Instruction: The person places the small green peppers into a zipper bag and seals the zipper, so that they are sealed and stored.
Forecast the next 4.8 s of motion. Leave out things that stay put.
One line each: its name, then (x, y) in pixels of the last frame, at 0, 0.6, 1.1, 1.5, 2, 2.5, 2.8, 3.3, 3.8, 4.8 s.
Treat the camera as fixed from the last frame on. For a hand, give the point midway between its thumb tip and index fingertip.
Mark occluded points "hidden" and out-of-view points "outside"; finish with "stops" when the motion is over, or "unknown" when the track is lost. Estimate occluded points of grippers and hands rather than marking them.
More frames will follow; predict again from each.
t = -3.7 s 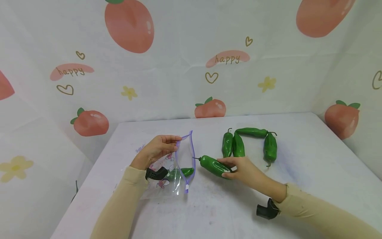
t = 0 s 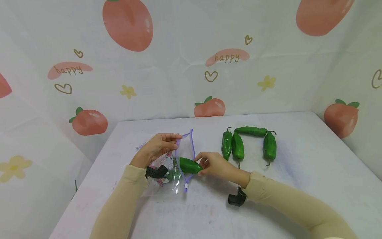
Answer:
right hand: (194, 169) (191, 169) (188, 171) (188, 173) (188, 174) (188, 172) (190, 166) (202, 147) (226, 127) (262, 133)

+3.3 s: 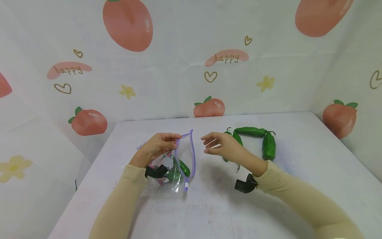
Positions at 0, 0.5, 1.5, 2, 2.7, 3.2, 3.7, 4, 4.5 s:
right hand: (201, 147) (226, 127) (261, 133) (267, 139) (269, 146) (270, 149) (269, 150) (269, 149) (267, 145)

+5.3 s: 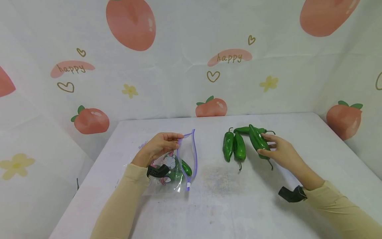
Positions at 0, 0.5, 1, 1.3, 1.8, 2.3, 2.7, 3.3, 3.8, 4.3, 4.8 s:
green pepper: (258, 141) (250, 143) (240, 146) (233, 148) (223, 152) (214, 157) (210, 165) (205, 171) (203, 171) (199, 168) (195, 164)
right hand: (259, 144) (251, 145) (241, 148) (235, 151) (225, 155) (216, 161) (210, 168) (206, 175) (204, 175) (203, 172) (199, 167)

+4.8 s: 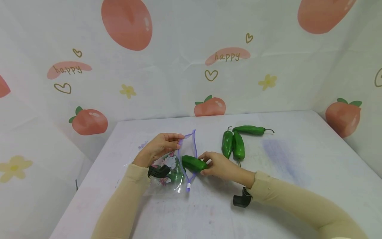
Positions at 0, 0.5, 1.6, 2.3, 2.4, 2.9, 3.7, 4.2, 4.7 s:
green pepper: (193, 164) (188, 161) (184, 160) stops
right hand: (198, 167) (192, 164) (188, 164) (187, 164) (187, 164) (186, 163) (204, 143) (228, 129) (239, 137)

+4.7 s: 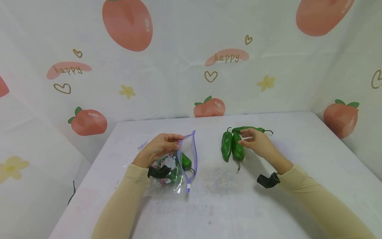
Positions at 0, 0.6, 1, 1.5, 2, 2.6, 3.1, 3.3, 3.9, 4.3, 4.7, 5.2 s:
green pepper: (238, 146) (237, 146) (237, 146) (238, 146) (239, 143) (238, 141) (236, 141) (234, 142) (229, 144) (223, 147) (219, 153) (211, 159)
right hand: (239, 138) (238, 144) (235, 145) (237, 145) (240, 143) (237, 141) (236, 140) (234, 141) (228, 144) (223, 147) (218, 153) (211, 161)

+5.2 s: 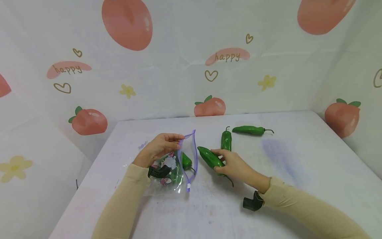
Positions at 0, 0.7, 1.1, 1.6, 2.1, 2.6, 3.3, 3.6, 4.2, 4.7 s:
green pepper: (211, 159) (205, 166) (203, 166) (202, 164) (199, 161) (195, 157) (190, 155) (189, 154) stops
right hand: (211, 161) (205, 167) (202, 167) (202, 166) (201, 164) (197, 160) (192, 159) stops

